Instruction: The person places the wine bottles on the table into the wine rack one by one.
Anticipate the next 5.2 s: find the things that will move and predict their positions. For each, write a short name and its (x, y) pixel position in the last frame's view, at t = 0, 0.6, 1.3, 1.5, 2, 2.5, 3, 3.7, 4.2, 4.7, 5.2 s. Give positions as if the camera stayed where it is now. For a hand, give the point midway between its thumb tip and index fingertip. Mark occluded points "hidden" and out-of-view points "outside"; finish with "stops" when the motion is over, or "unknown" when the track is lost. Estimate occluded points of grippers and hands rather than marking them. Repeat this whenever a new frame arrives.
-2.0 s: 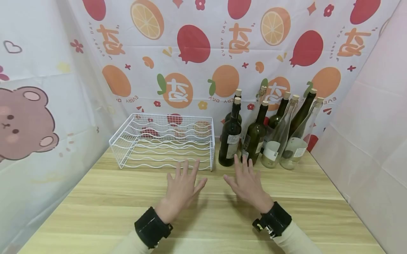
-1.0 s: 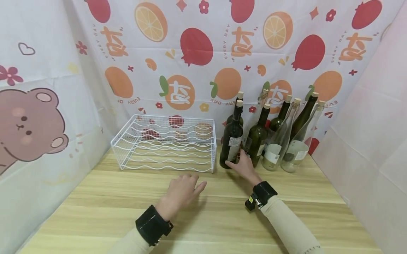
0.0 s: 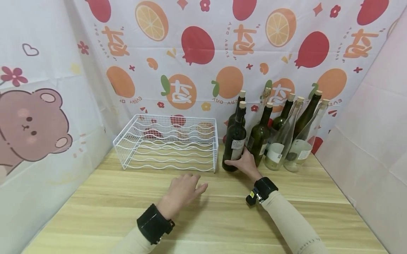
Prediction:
dark green wine bottle with white label: (236, 140) (232, 148) (222, 165) (221, 168) (219, 175) (215, 184) (210, 191) (204, 189) (199, 183) (190, 179) (178, 177)
left hand: (192, 183) (192, 186) (194, 198) (197, 201) (194, 200) (199, 183) (203, 185) (199, 185) (190, 180) (181, 176) (167, 173)
right hand: (222, 153) (228, 162) (227, 177) (228, 178) (229, 181) (227, 186) (224, 190) (216, 190) (219, 183) (225, 185) (223, 189)

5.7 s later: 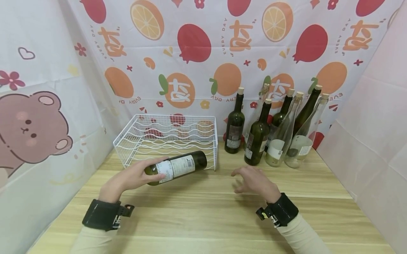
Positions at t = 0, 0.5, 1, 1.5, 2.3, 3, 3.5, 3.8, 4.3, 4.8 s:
dark green wine bottle with white label: (167, 170) (163, 167) (160, 164) (157, 162) (153, 159) (150, 157) (148, 154) (146, 154) (144, 152) (142, 151)
left hand: (156, 166) (150, 164) (148, 162) (145, 160) (140, 157) (136, 156) (134, 154) (132, 153) (129, 154) (128, 154)

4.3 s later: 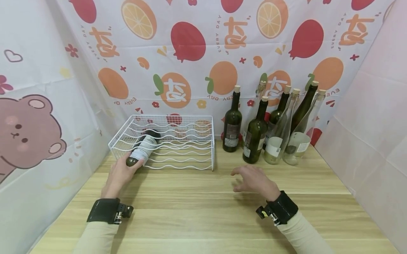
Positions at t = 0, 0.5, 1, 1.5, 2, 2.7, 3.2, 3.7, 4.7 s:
left hand: (125, 156) (124, 156) (124, 155) (124, 155) (124, 155) (120, 161) (114, 171) stops

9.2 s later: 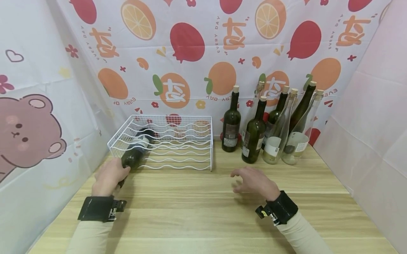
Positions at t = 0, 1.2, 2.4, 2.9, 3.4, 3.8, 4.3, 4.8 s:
olive green wine bottle with gray label: (256, 132) (256, 132) (255, 132) (255, 134) (246, 136) (235, 144) (226, 154) (218, 165)
left hand: (113, 171) (171, 180) (170, 180) (169, 180) (169, 180) (169, 179) (169, 174) (176, 159)
right hand: (222, 185) (247, 160) (241, 149) (240, 149) (238, 153) (235, 159) (233, 164) (229, 172)

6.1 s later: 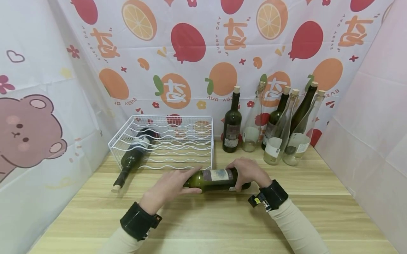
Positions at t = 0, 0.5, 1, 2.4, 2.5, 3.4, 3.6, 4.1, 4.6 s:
olive green wine bottle with gray label: (206, 179) (203, 181) (194, 179) (168, 167) (167, 166) (170, 162) (169, 160) (167, 159) (163, 156)
left hand: (190, 179) (193, 181) (185, 179) (154, 166) (154, 165) (155, 162) (154, 160) (154, 158) (147, 156)
right hand: (220, 181) (216, 183) (209, 182) (216, 181) stops

